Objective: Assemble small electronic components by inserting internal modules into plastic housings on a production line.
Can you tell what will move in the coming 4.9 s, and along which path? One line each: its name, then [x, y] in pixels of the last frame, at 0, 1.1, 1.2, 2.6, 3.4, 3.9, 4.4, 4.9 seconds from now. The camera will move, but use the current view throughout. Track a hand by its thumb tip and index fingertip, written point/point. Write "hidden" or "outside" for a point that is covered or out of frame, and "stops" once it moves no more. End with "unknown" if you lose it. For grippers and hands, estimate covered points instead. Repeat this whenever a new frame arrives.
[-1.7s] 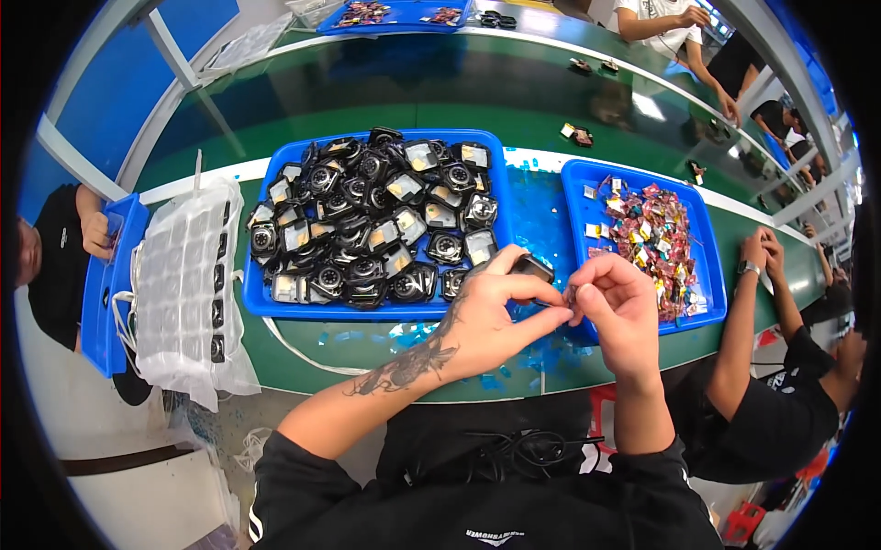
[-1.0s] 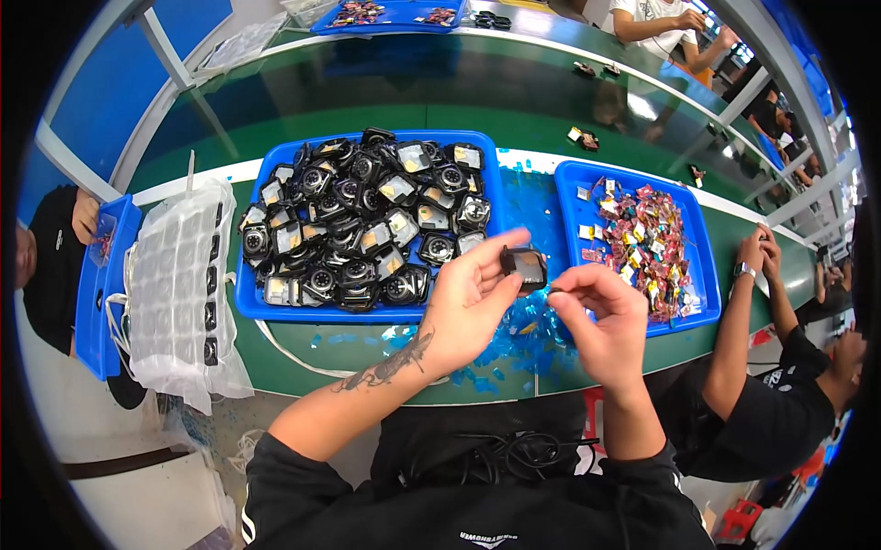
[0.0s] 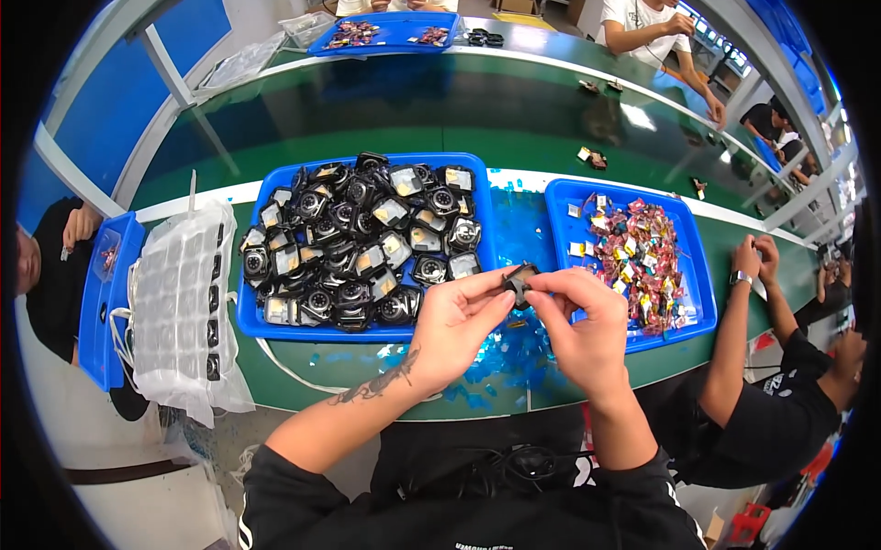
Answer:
black plastic housing: [520, 283] [543, 307] [542, 308] [536, 319] [534, 298] [541, 142] [623, 166] [623, 166]
red circuit module with battery: [520, 311] [536, 340] [535, 341] [542, 341] [532, 330] [528, 143] [614, 165] [614, 165]
left hand: [510, 297]/[519, 268] [514, 323]/[532, 292] [514, 323]/[532, 291] [525, 339]/[540, 322] [520, 319]/[531, 274] [409, 259]/[394, 242] [415, 259]/[420, 248] [475, 277]/[482, 264]
right hand: [532, 299]/[533, 285] [532, 317]/[564, 294] [531, 317]/[563, 294] [557, 338]/[555, 328] [535, 314]/[562, 285] [539, 157]/[549, 136] [464, 209]/[463, 216] [574, 286]/[569, 267]

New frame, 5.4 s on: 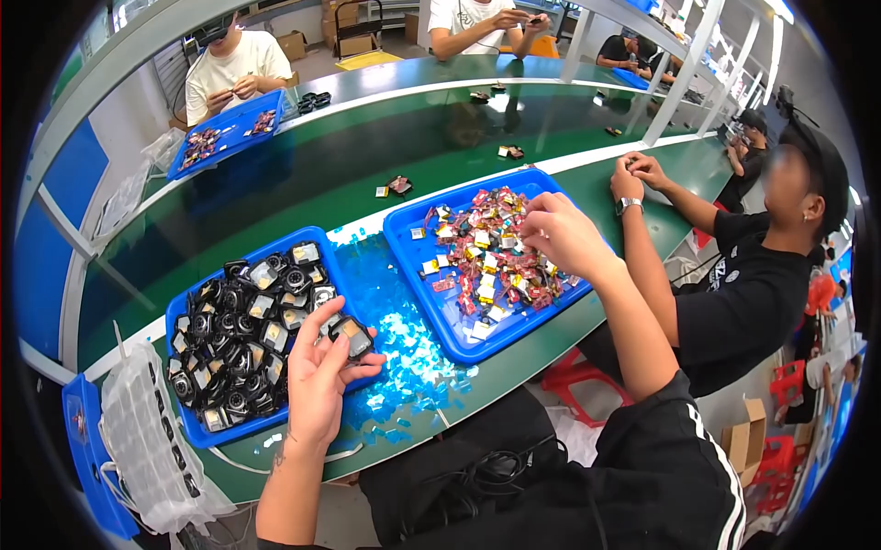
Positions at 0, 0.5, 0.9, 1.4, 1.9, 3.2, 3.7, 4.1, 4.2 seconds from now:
black plastic housing: [351, 337] [349, 334] [352, 339] [358, 329] [350, 353] [368, 335] [367, 318] [376, 315] [378, 315]
red circuit module with battery: hidden [526, 264] [561, 215] [510, 261] [385, 363] [402, 346] [389, 339] stops
left hand: [344, 334]/[343, 302] [349, 339]/[346, 302] [359, 341]/[364, 315] [391, 352]/[390, 327] [384, 374]/[380, 366] [392, 353]/[397, 347] [370, 340]/[357, 293] [379, 341]/[376, 304] [380, 341]/[376, 302]
right hand: [533, 237]/[531, 228] [535, 262]/[532, 253] [565, 197]/[567, 189] [511, 260]/[514, 252] [391, 353]/[393, 343] [406, 337]/[392, 328] [397, 338]/[389, 326] [387, 330]/[384, 321] [388, 330]/[385, 322]

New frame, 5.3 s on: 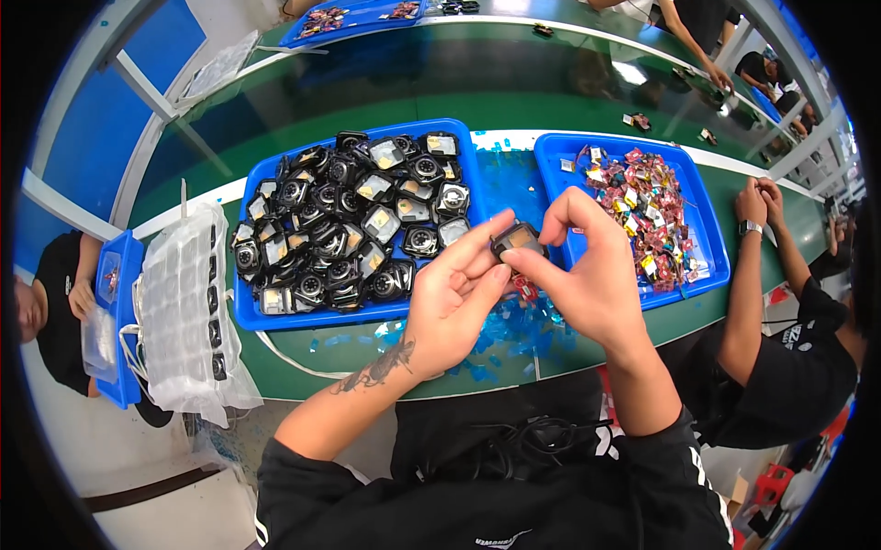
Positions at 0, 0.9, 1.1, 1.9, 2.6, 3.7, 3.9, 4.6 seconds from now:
black plastic housing: [519, 243] [512, 259] [512, 262] [517, 249] [519, 252] [582, 113] stops
red circuit module with battery: [523, 285] [521, 287] [515, 279] [515, 267] [530, 262] [569, 108] stops
black plastic housing: hidden hidden hidden hidden hidden hidden [434, 146] [473, 241]
left hand: [504, 270]/[499, 207] [515, 289]/[528, 266] [518, 282]/[526, 270] [516, 278]/[512, 213] [511, 271]/[496, 221] [510, 297]/[508, 255] [466, 272]/[418, 208] [464, 236]/[478, 230]
right hand: [526, 249]/[553, 240] [555, 272]/[556, 265] [546, 277]/[550, 265] [541, 263]/[557, 263] [525, 269]/[540, 231] [424, 194]/[433, 169] [434, 167]/[450, 165] [639, 210]/[641, 203]

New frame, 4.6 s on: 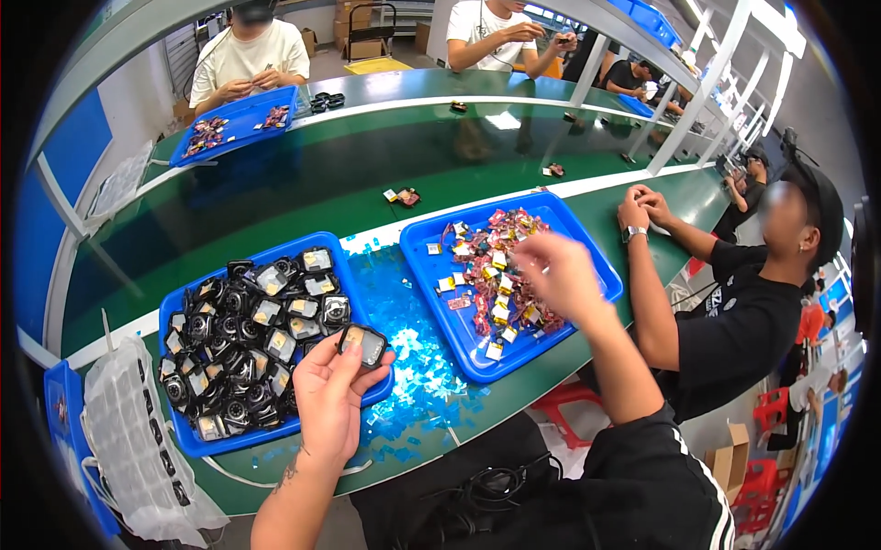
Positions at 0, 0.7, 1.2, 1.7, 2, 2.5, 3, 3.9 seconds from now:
black plastic housing: [362, 344] [351, 344] [392, 358] [388, 359] [385, 360] [373, 346] [373, 363] [408, 335]
red circuit module with battery: hidden [529, 272] [438, 367] [432, 363] [428, 366] [416, 346] [405, 377] [456, 366]
left hand: [352, 342]/[365, 333] [395, 369]/[390, 340] [430, 386]/[429, 374] [423, 382]/[422, 370] [423, 381]/[419, 370] [412, 364]/[409, 357] [401, 390]/[397, 389] [403, 355]/[391, 307]
right hand: [514, 267]/[516, 259] [541, 278]/[532, 262] [449, 375]/[432, 354] [438, 362]/[442, 349] [433, 360]/[437, 351] [439, 341]/[421, 324] [409, 376]/[399, 365] [451, 351]/[446, 339]

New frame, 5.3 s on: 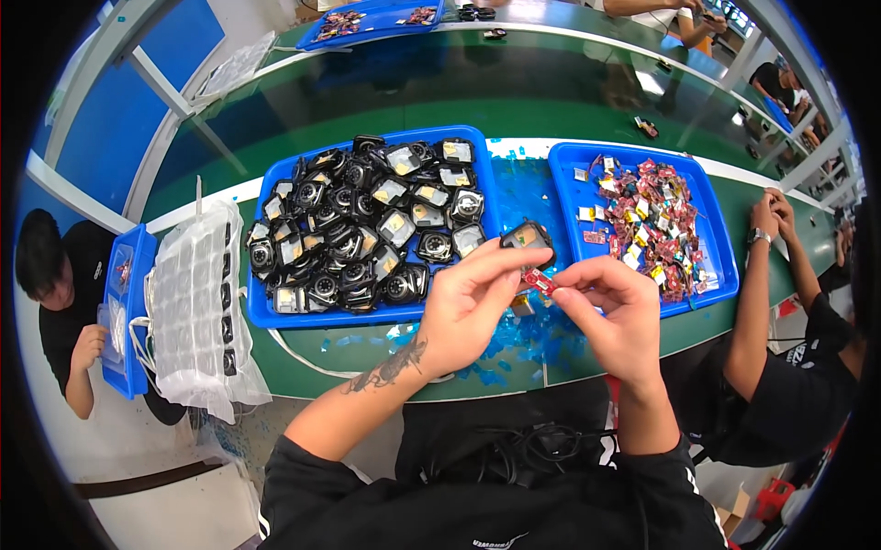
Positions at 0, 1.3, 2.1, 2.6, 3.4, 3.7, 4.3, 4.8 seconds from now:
black plastic housing: [527, 243] [524, 261] [503, 167] [531, 148] [577, 117] stops
red circuit module with battery: [534, 285] [526, 265] [525, 191] [522, 108] [569, 112] stops
black plastic housing: hidden hidden hidden hidden [481, 264] [472, 250] [505, 272] [490, 262]
red circuit module with battery: hidden hidden hidden hidden [666, 231] [687, 220] [547, 299] [533, 277]
left hand: [515, 279]/[535, 245] [530, 286]/[536, 235] [510, 263]/[491, 199] [399, 240]/[392, 214] [480, 251]/[480, 234] [480, 257]/[482, 220] [535, 315]/[533, 298] [525, 291]/[523, 283]
right hand: [560, 293]/[560, 275] [544, 275]/[564, 263] [545, 183]/[549, 136] [513, 124]/[524, 103] [664, 230]/[670, 222] [688, 214]/[689, 208] [554, 296]/[559, 289] [555, 287]/[557, 279]

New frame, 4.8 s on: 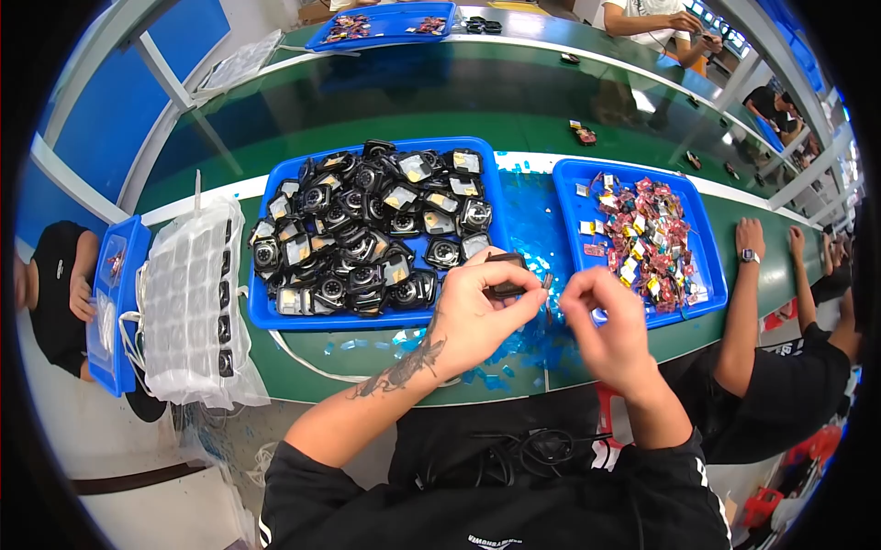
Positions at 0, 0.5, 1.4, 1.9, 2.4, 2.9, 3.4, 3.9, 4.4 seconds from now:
black plastic housing: [505, 271] [521, 284] [512, 249] [527, 263] [542, 263] [542, 267] [543, 269] [548, 271] [530, 250]
red circuit module with battery: [546, 286] [556, 316] [551, 275] [561, 304] [541, 287] [542, 298] [544, 301] [546, 290] [548, 280]
left hand: [539, 300]/[536, 292] [538, 296]/[546, 278] [514, 265]/[511, 219] [519, 274]/[528, 242] [533, 292]/[544, 249] [532, 297]/[541, 254] [531, 295]/[538, 251] [532, 293]/[543, 247] [516, 262]/[523, 226]
right hand: [568, 297]/[571, 288] [574, 291]/[573, 274] [568, 281]/[567, 273] [566, 288]/[563, 273] [548, 284]/[552, 276] [548, 282]/[550, 277] [551, 286]/[555, 284] [556, 288]/[573, 287] [574, 295]/[580, 261]

